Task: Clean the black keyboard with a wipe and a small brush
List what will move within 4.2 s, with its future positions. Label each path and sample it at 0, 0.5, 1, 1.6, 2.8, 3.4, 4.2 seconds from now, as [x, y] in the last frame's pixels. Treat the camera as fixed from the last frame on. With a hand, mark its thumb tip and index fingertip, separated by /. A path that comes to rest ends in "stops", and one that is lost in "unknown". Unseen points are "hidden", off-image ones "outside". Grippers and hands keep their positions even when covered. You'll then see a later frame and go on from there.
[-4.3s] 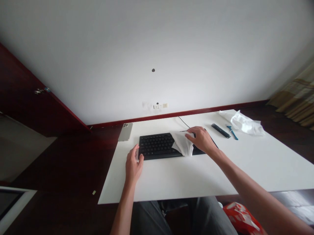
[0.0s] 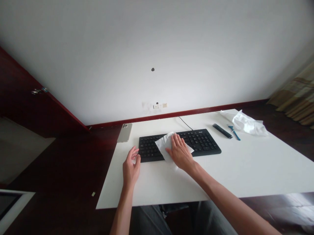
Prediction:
white cleaning wipe: [172, 147] [155, 146] [146, 150] [149, 151] [155, 144] [153, 145] [157, 147]
left hand: [138, 155]/[136, 147] [136, 153]/[132, 146] [126, 153]/[123, 147] [126, 153]/[124, 147] [129, 153]/[126, 147] [131, 153]/[127, 147] [132, 154]/[128, 148]
right hand: [166, 147]/[171, 135] [146, 147]/[152, 135] [134, 155]/[136, 144] [132, 155]/[136, 143] [142, 145]/[145, 135] [138, 148]/[141, 137] [148, 153]/[147, 141]

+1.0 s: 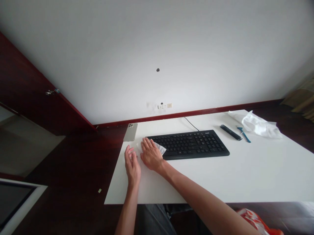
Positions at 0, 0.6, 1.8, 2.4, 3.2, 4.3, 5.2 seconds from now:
white cleaning wipe: [151, 149] [154, 150] [160, 144] [158, 145] [162, 147] [207, 139] [205, 140]
left hand: [132, 151]/[130, 146] [132, 151]/[130, 146] [135, 151]/[132, 146] [136, 151]/[133, 146] [138, 152]/[134, 146] stops
right hand: [140, 153]/[141, 143] [138, 153]/[141, 142] [147, 144]/[150, 134] [143, 147]/[146, 136] [153, 153]/[153, 140] [204, 141]/[204, 130] [206, 138]/[203, 131]

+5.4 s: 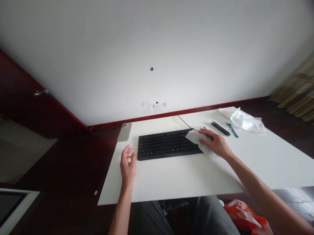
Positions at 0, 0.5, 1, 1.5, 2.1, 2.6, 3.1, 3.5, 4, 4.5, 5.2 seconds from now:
white cleaning wipe: [199, 139] [199, 138] [198, 139] [199, 138] [193, 139] [185, 141] [161, 142] [154, 143] [181, 141] [182, 140] [154, 142]
right hand: [201, 139]/[199, 132] [199, 132]/[199, 125] [199, 135]/[197, 129] [196, 135]/[194, 131] [189, 136]/[186, 134] [176, 138]/[174, 136] [153, 143]/[152, 142] [141, 147]/[141, 146] [172, 139]/[173, 136] [171, 139]/[170, 138] [140, 144]/[141, 142]

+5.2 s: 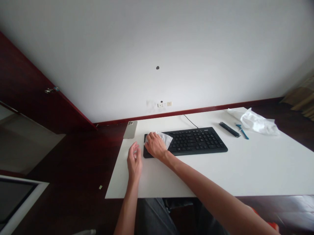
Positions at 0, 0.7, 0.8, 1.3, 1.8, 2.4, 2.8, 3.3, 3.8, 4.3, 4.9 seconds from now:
white cleaning wipe: [160, 140] [156, 143] [157, 144] [169, 142] [211, 140] [211, 140] [191, 137] [177, 140] [180, 139] [163, 141] [160, 139]
right hand: [146, 142]/[147, 140] [143, 150]/[143, 151] [144, 152]/[143, 152] [162, 152]/[157, 142] [209, 139]/[205, 130] [200, 136]/[198, 127] [180, 140]/[177, 129] [168, 146]/[163, 136] [169, 141]/[166, 132] [150, 144]/[149, 135] [153, 141]/[152, 133]

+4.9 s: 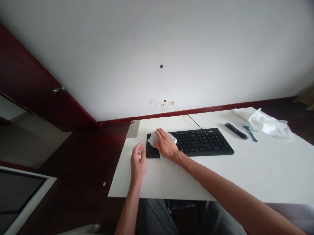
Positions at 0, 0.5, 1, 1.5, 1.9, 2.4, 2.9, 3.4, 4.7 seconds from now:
white cleaning wipe: [162, 140] [160, 142] [158, 142] [166, 142] [164, 141] [161, 142] [176, 141] [200, 140] [305, 155]
right hand: [155, 141]/[154, 133] [150, 142]/[148, 135] [148, 141]/[149, 137] [158, 141]/[157, 135] [153, 143]/[153, 135] [149, 143]/[149, 136] [164, 141]/[164, 135] [186, 140]/[185, 132] [301, 156]/[298, 155]

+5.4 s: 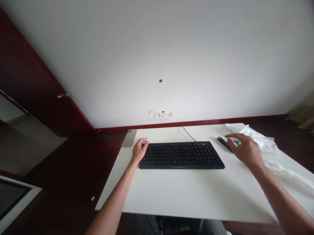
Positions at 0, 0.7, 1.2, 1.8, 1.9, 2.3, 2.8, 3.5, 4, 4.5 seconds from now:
small blue brush: [236, 142] [240, 147] [239, 145] [172, 139] [169, 142] [165, 144] [166, 149] [166, 142] [172, 143] [170, 145]
right hand: [229, 139]/[226, 138] [244, 151]/[251, 153] [243, 149]/[249, 154] [182, 136]/[182, 138] [179, 140]/[179, 141] [175, 146]/[175, 146] [175, 148]/[175, 148] [177, 147]/[174, 146] [182, 143]/[181, 144] [181, 147]/[179, 150]

